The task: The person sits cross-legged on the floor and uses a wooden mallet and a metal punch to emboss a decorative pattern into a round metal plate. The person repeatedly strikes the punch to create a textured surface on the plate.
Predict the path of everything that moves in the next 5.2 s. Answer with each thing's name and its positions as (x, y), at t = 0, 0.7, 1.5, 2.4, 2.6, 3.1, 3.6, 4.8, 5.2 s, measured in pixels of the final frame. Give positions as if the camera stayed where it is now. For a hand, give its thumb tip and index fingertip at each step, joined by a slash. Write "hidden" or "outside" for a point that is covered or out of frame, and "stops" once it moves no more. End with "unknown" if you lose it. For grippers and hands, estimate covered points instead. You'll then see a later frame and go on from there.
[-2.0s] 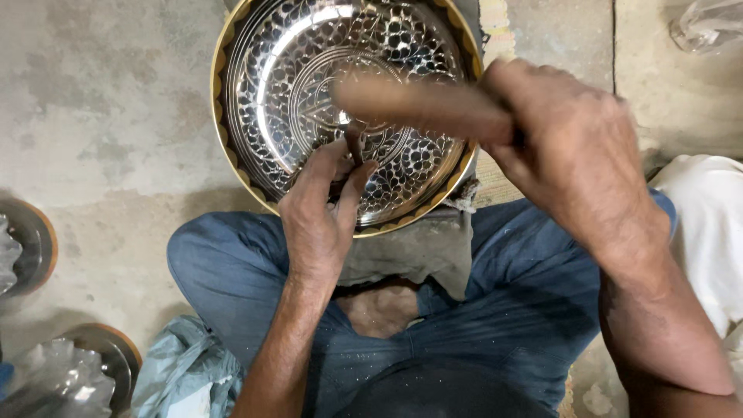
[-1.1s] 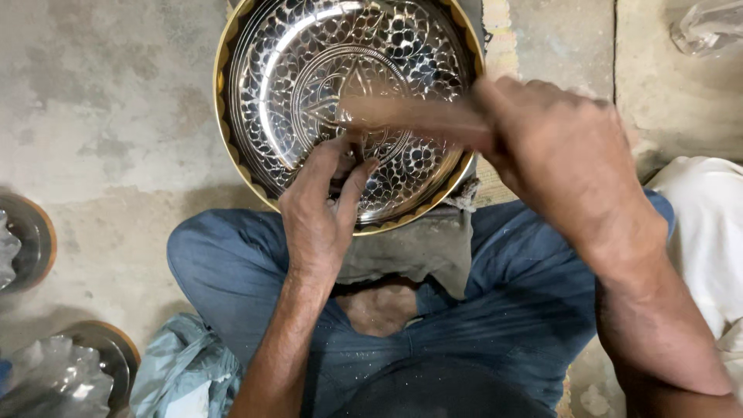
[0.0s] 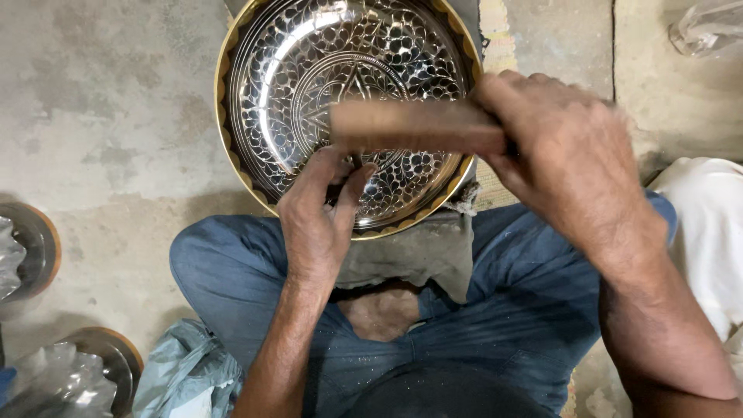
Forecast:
wooden mallet: (459, 128) (456, 116) (463, 134) (460, 141) (460, 141) (460, 122) (461, 108) (466, 131) (461, 157)
metal punch: (356, 159) (355, 151) (356, 164) (356, 169) (357, 168) (359, 152) (359, 151) (362, 158) (365, 172)
left hand: (367, 171)/(348, 148) (366, 173)/(349, 148) (367, 173)/(350, 146) (366, 177)/(355, 155) (370, 175)/(355, 157) (369, 177)/(352, 150) (368, 176)/(350, 147) (366, 182)/(353, 147) (364, 194)/(356, 162)
right hand: (480, 135)/(494, 108) (478, 144)/(491, 113) (491, 133)/(496, 112) (480, 144)/(490, 124) (478, 142)/(491, 128) (483, 158)/(502, 122) (489, 150)/(499, 130) (497, 165)/(504, 153) (494, 192)/(506, 164)

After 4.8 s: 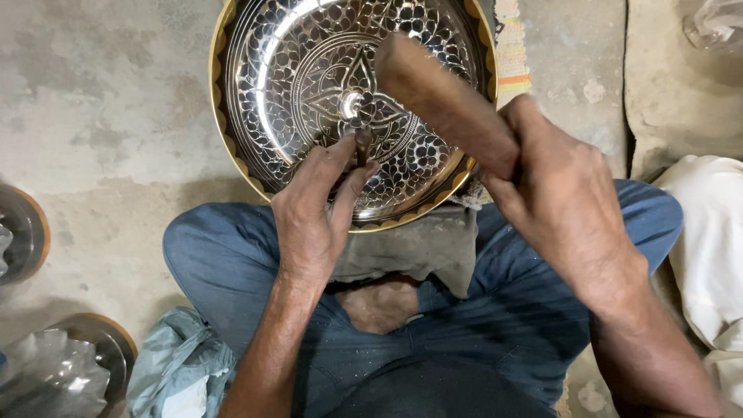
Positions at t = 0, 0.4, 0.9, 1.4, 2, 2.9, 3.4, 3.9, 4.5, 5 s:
wooden mallet: (470, 121) (464, 148) (513, 117) (476, 42) (523, 124) (494, 136) (503, 140) (493, 156) (546, 116) (564, 118)
metal punch: (362, 146) (365, 161) (261, 223) (307, 206) (341, 146) (381, 139) (410, 142) (412, 147) stops
round engraved metal plate with gold rim: (353, 94) (353, 94) (359, 103) (350, 96) (368, 109) (362, 98) (345, 93) stops
left hand: (366, 172)/(354, 135) (364, 184)/(356, 150) (289, 222)/(271, 218) (326, 210)/(305, 189) (351, 161)/(335, 132) (395, 166)/(379, 134) (409, 174)/(407, 134) (409, 179)/(407, 137) stops
right hand: (501, 157)/(509, 146) (497, 185)/(512, 156) (479, 165)/(500, 129) (473, 80)/(504, 59) (480, 154)/(508, 135) (465, 170)/(479, 144) (479, 176)/(511, 159) (504, 194)/(522, 141) (516, 165)/(532, 150) (523, 167)/(557, 130)

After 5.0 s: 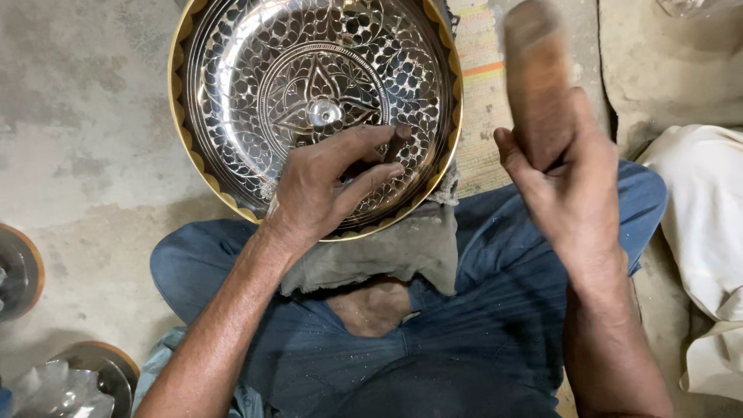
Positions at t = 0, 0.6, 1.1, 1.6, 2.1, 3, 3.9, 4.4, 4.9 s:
wooden mallet: (542, 102) (478, 138) (474, 147) (490, 146) (548, 118) (491, 128) (481, 138) (466, 134) (455, 95)
metal punch: (396, 145) (398, 143) (392, 154) (401, 147) (401, 150) (405, 150) (378, 131) (355, 141) (354, 146)
left hand: (395, 177)/(393, 138) (395, 179)/(393, 138) (394, 178)/(392, 138) (392, 178)/(393, 138) (393, 177)/(394, 138) (397, 178)/(400, 138) (383, 158)/(377, 121) (376, 165)/(358, 142) (369, 161)/(348, 143)
right hand: (507, 155)/(536, 115) (496, 166)/(520, 132) (495, 165)/(515, 131) (502, 172)/(518, 145) (500, 168)/(516, 141) (491, 172)/(508, 145) (494, 173)/(509, 142) (486, 164)/(492, 128) (466, 102)/(466, 63)

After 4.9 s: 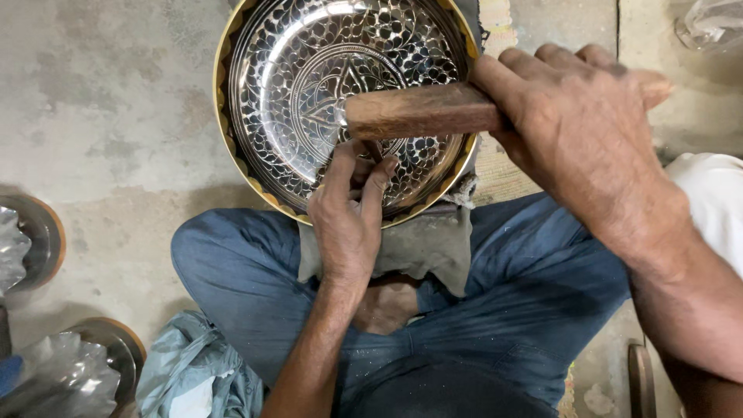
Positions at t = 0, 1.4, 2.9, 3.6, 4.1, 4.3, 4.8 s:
wooden mallet: (476, 107) (477, 57) (497, 115) (570, 42) (497, 123) (645, 35) (479, 88)
right hand: (486, 115)/(489, 77) (501, 86)/(515, 42) (514, 121)/(521, 95) (516, 101)/(528, 89) (531, 125)/(534, 91) (573, 57)/(618, 51) (513, 123)/(519, 98)

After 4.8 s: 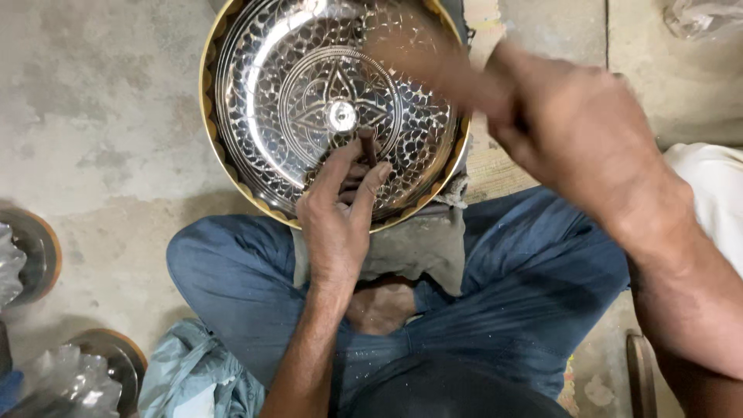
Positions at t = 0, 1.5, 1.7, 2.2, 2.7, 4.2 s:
wooden mallet: (470, 84) (496, 77) (484, 125) (483, 119) (481, 129) (484, 110)
right hand: (505, 118)/(510, 92) (496, 119)/(513, 85) (508, 114)/(513, 102) (501, 126)/(508, 101) (502, 127)/(511, 115) (501, 149)/(509, 128)

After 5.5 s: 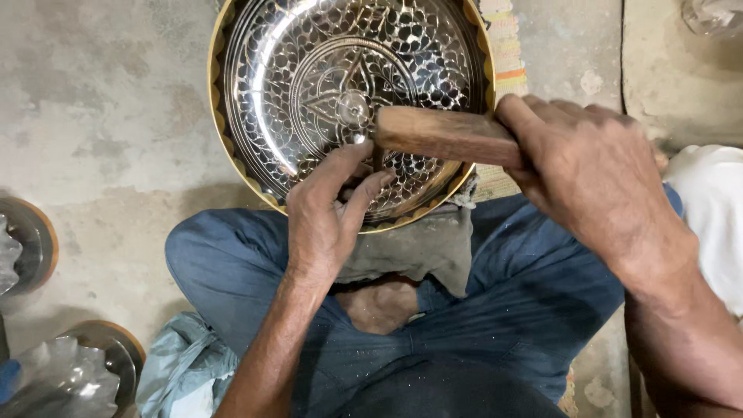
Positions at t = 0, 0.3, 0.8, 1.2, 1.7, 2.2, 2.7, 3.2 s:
wooden mallet: (488, 139) (489, 131) (508, 96) (487, 144) (492, 84) (481, 136) (486, 153) (486, 156)
right hand: (514, 153)/(525, 124) (504, 144)/(519, 117) (519, 146)/(525, 125) (507, 166)/(509, 127) (510, 141)/(518, 128) (504, 161)/(520, 135) (508, 169)/(519, 146) (512, 167)/(519, 152)

